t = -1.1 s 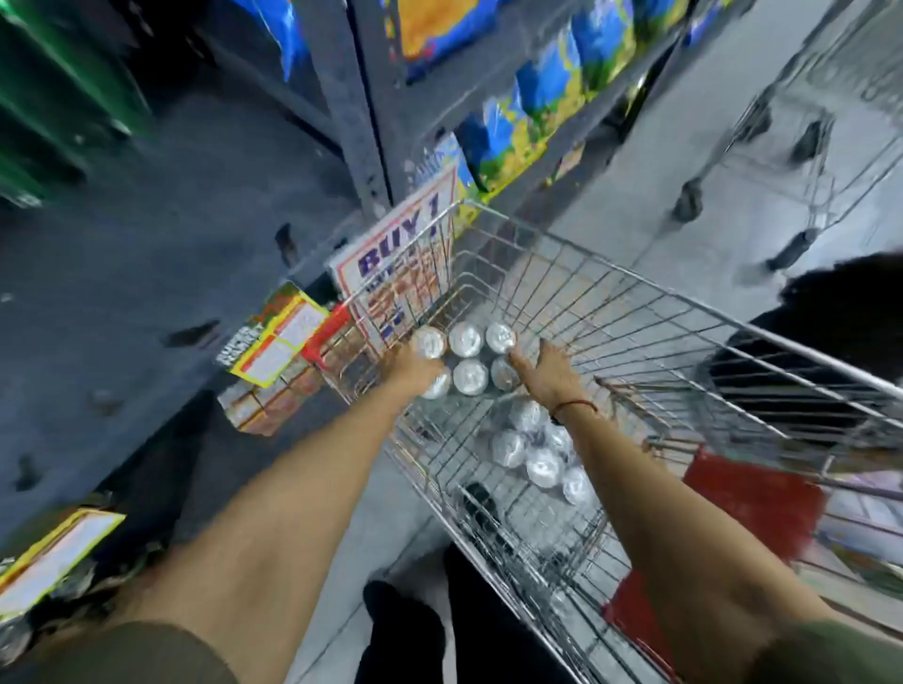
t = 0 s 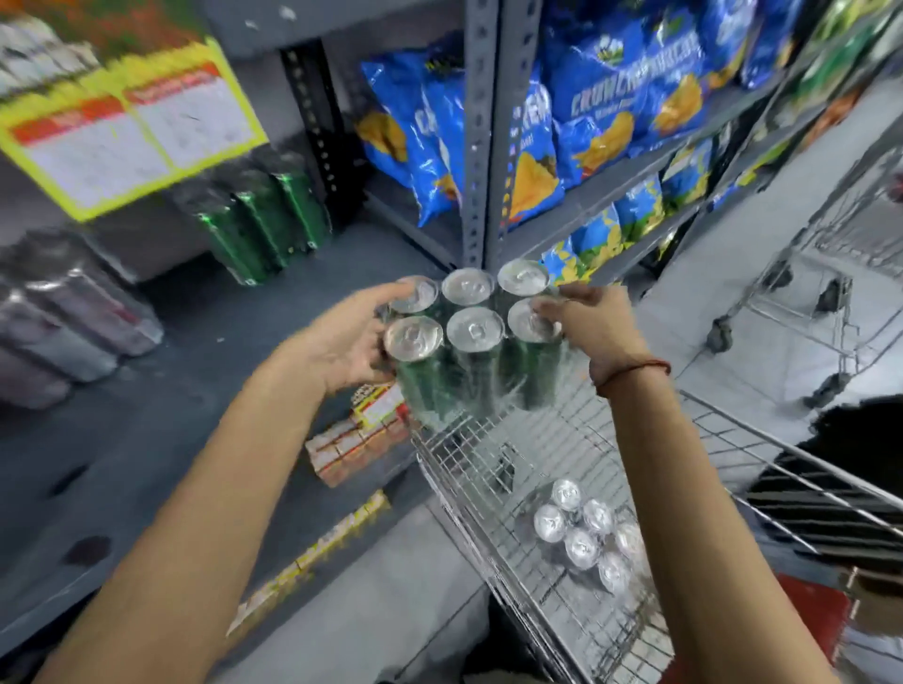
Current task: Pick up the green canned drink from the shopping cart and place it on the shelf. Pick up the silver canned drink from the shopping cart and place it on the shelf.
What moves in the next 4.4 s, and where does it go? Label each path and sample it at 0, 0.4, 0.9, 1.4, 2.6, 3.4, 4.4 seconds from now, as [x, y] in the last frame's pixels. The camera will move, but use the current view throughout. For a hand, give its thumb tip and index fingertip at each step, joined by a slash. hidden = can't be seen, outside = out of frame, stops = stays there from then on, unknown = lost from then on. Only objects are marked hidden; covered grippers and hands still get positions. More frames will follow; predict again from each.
six-pack of green cans: [473, 346] [326, 276] stops
six-pack of silver cans: [590, 539] [590, 539] [590, 539] [590, 539] [581, 468] [114, 427] [84, 418]
left hand: [419, 293]/[424, 326] [281, 273]/[269, 267] [268, 282]/[242, 283] [537, 468]/[525, 442] [546, 424]/[526, 423] [2, 425]/outside [95, 527]/[46, 492]
right hand: [531, 300]/[540, 299] [371, 224]/[381, 205] [367, 231]/[377, 217] [610, 447]/[611, 452] [622, 479]/[660, 505] [158, 330]/[202, 334] [183, 468]/[186, 395]

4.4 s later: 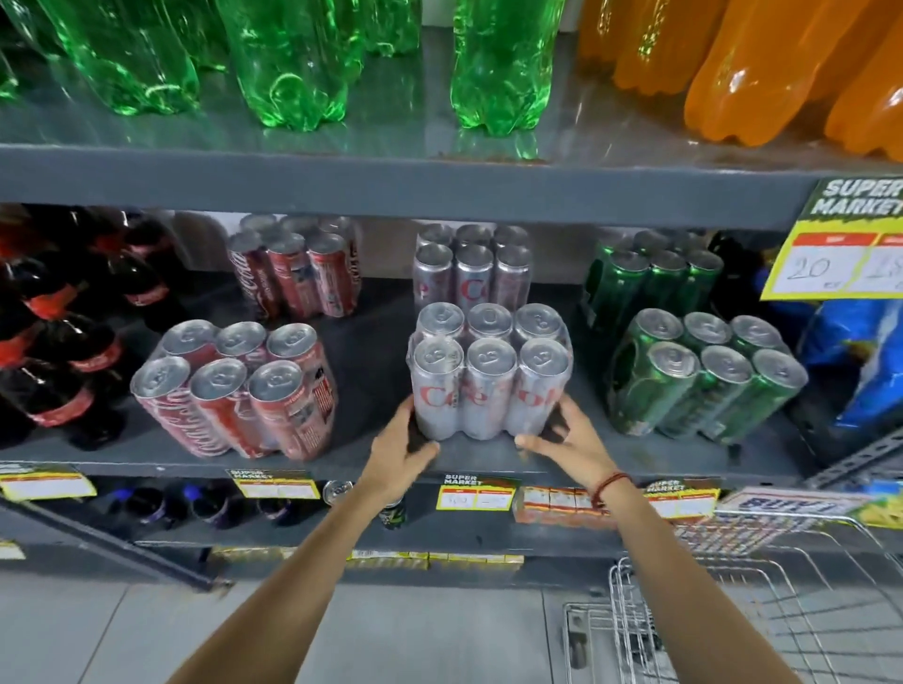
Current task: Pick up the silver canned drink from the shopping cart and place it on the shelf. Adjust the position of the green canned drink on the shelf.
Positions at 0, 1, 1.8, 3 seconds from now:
six-pack of green cans: [701, 374] [701, 374] [701, 374] [710, 402]
six-pack of silver cans: [488, 371] [486, 394] stops
left hand: [440, 444]/[423, 397] [449, 462]/[416, 410] [540, 489]/[511, 461] [659, 462]/[615, 404]
right hand: [515, 447]/[535, 392] [510, 463]/[538, 418] [599, 453]/[624, 426] [723, 471]/[755, 428]

